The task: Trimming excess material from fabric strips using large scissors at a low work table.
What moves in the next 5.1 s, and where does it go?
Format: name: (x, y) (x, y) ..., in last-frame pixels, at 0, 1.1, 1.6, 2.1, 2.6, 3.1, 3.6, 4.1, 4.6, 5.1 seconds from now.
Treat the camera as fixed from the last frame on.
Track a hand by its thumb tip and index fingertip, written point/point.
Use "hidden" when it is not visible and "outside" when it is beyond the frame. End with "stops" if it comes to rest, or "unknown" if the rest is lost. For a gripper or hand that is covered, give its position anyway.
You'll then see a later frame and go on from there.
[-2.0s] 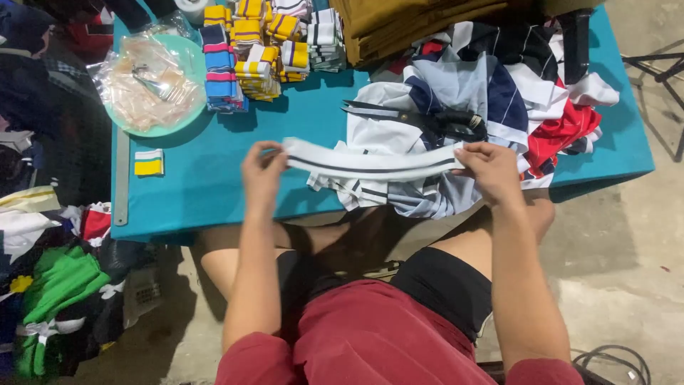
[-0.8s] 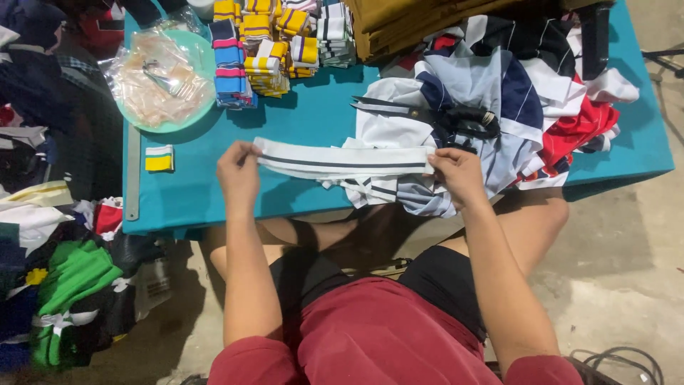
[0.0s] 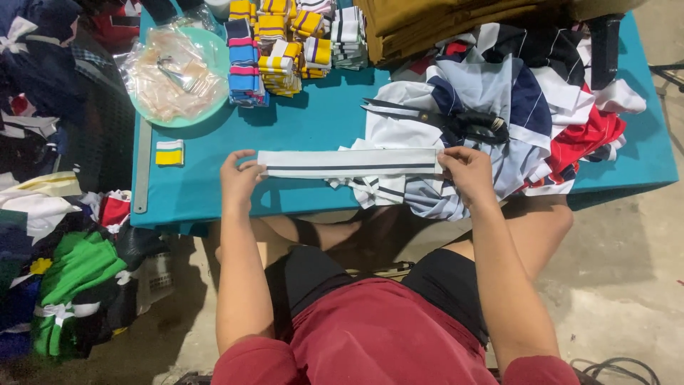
white fabric strip with navy stripe: (351, 163) (354, 162) (352, 152) (357, 165) (363, 161) (365, 162) (368, 164) (392, 161) (372, 162) (372, 170)
left hand: (264, 167)/(256, 155) (263, 164)/(262, 156) (256, 152)/(258, 150) (300, 140)/(301, 134) (418, 155)/(420, 151) (433, 161)/(434, 156) (409, 170)/(422, 156) (367, 157)/(421, 167) (329, 150)/(334, 148) (336, 159)/(336, 153)
right hand: (437, 157)/(440, 152) (441, 155)/(444, 150) (448, 153)/(449, 148) (427, 160)/(427, 158) (433, 158)/(436, 156) (436, 159)/(437, 156) (440, 158)/(438, 158) (429, 145)/(426, 147) (419, 162)/(415, 164) (409, 169)/(406, 171)

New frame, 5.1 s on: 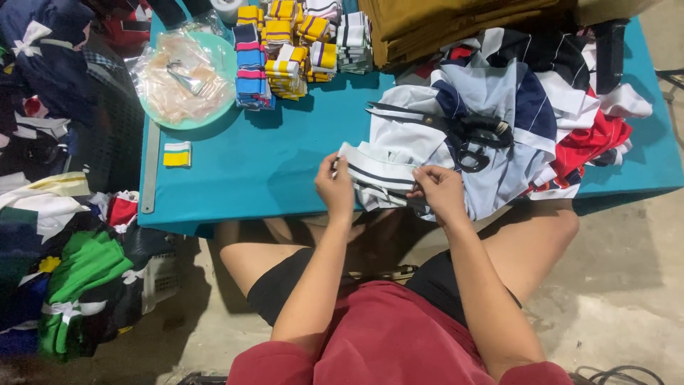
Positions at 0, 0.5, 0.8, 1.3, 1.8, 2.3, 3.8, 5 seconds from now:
white fabric strip with navy stripe: (376, 171) (406, 173) (411, 172) (403, 171) (405, 170) (408, 177) (383, 188) (371, 180)
left hand: (341, 159)/(341, 154) (403, 172)/(407, 166) (421, 183)/(414, 171) (392, 179)/(392, 167) (403, 181)/(394, 174) (408, 177)/(403, 173) (382, 187)/(383, 173) (373, 183)/(370, 182)
right hand: (413, 170)/(411, 171) (416, 168)/(413, 169) (426, 164)/(419, 171) (419, 165)/(417, 166) (416, 173)/(412, 172) (420, 169)/(415, 174) (392, 185)/(388, 191) (376, 180)/(378, 181)

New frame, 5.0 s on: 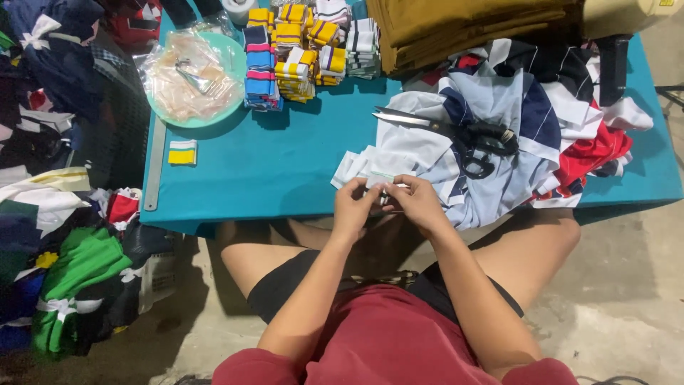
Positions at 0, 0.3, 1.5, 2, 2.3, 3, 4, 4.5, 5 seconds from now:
white fabric strip with navy stripe: (381, 183) (374, 169) (369, 36) (361, 31) (364, 38) stops
left hand: (379, 187)/(376, 185) (378, 176)/(373, 172) (360, 167)/(355, 176) (362, 165)/(353, 175) (361, 165)/(352, 175) (360, 163)/(357, 173) (364, 170)/(358, 174) stops
right hand: (383, 184)/(384, 185) (374, 171)/(373, 170) (363, 32)/(370, 36) (358, 42)/(358, 30) (337, 70)/(348, 32) (378, 92)/(371, 58) (436, 173)/(449, 148) (438, 173)/(451, 151) (443, 167)/(454, 148)

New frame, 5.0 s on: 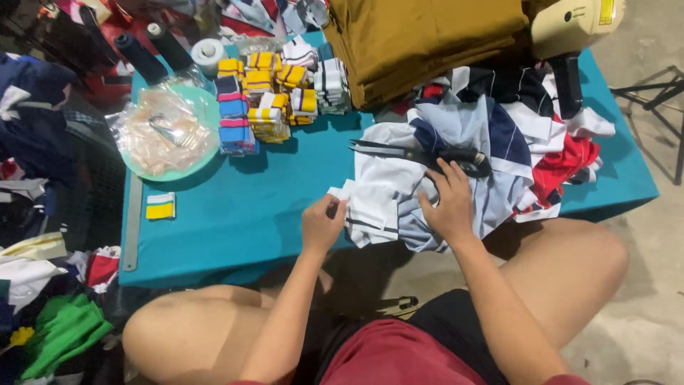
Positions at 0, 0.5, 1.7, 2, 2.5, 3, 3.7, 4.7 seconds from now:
bunch of white navy-striped strips: (370, 214) (370, 214) (370, 214) (354, 204) (341, 210) (343, 206) (336, 207) (364, 175)
large black scissors: (419, 155) (419, 155) (419, 155) (419, 155) (427, 153) (464, 119) (467, 130) (467, 130)
light blue and navy garment: (458, 154) (458, 154) (458, 154) (458, 154) (453, 176) (453, 179) stops
left hand: (344, 203)/(339, 210) (342, 198)/(337, 205) (352, 197)/(347, 191) (332, 193)/(331, 193) (315, 182)/(321, 191) (308, 184)/(314, 183) (311, 180)/(323, 181) (306, 186)/(294, 187)
right hand: (421, 192)/(428, 172) (417, 195)/(425, 178) (419, 194)/(422, 185) (428, 168)/(432, 149) (441, 161)/(442, 141) (468, 135)/(471, 117) (366, 206)/(360, 185) (415, 198)/(416, 177)

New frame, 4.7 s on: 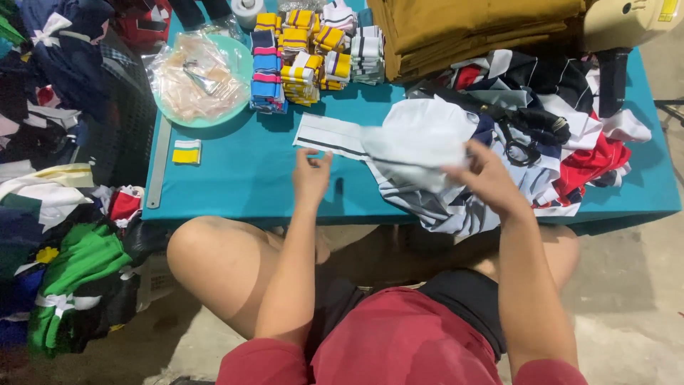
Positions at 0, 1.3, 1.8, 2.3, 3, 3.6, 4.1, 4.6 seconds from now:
bunch of white navy-striped strips: (390, 150) (375, 181) (383, 187) (384, 187) (383, 183) (406, 188) (414, 178) (402, 182)
left hand: (329, 156)/(317, 156) (333, 159)/(333, 160) (364, 179)/(363, 178) (342, 163)/(344, 164) (356, 150)/(363, 154) (429, 116)/(437, 103) (417, 146)/(383, 172) (403, 123)/(388, 142)
right hand: (440, 176)/(443, 156) (436, 208)/(442, 199) (422, 209)/(418, 213) (438, 221)/(435, 224) (432, 229)/(408, 203) (389, 258)/(388, 237) (410, 210)/(403, 205) (400, 219)/(395, 215)

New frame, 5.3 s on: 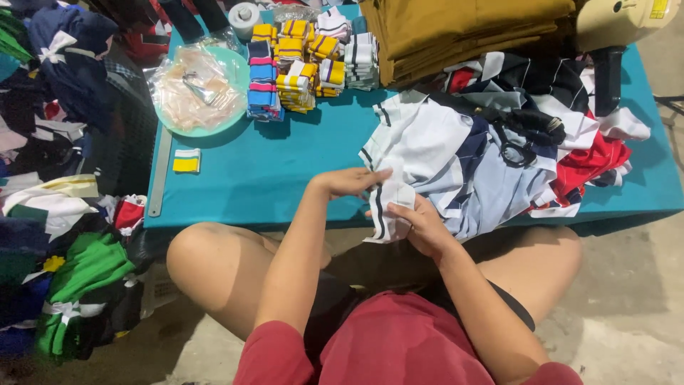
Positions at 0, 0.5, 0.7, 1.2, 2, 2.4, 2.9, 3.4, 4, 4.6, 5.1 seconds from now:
bunch of white navy-striped strips: (387, 176) (379, 167) (379, 167) (371, 166) (370, 165) (366, 161) (366, 161) (366, 161) (366, 161) (366, 163) (371, 164)
large black scissors: (496, 117) (496, 117) (496, 117) (495, 116) (520, 112) (426, 153) (390, 169) (338, 194) (350, 199) (406, 178) (417, 169)
left hand: (397, 171)/(384, 186) (383, 155)/(379, 180) (375, 169)/(386, 186) (382, 192)/(383, 182) (385, 194)/(381, 188) (362, 182)/(333, 166) (373, 208)/(377, 207) (342, 168)/(347, 169) (364, 171)/(358, 176) (370, 198)/(363, 187) (391, 205)/(397, 197)
right hand: (386, 206)/(382, 197) (381, 191)/(380, 189) (380, 193)/(380, 187) (514, 133)/(519, 113) (552, 138)/(555, 115) (437, 188)/(439, 179) (419, 196)/(417, 200) (375, 229)/(385, 205) (355, 255)/(366, 211) (396, 225)/(399, 196) (393, 199)/(406, 186)

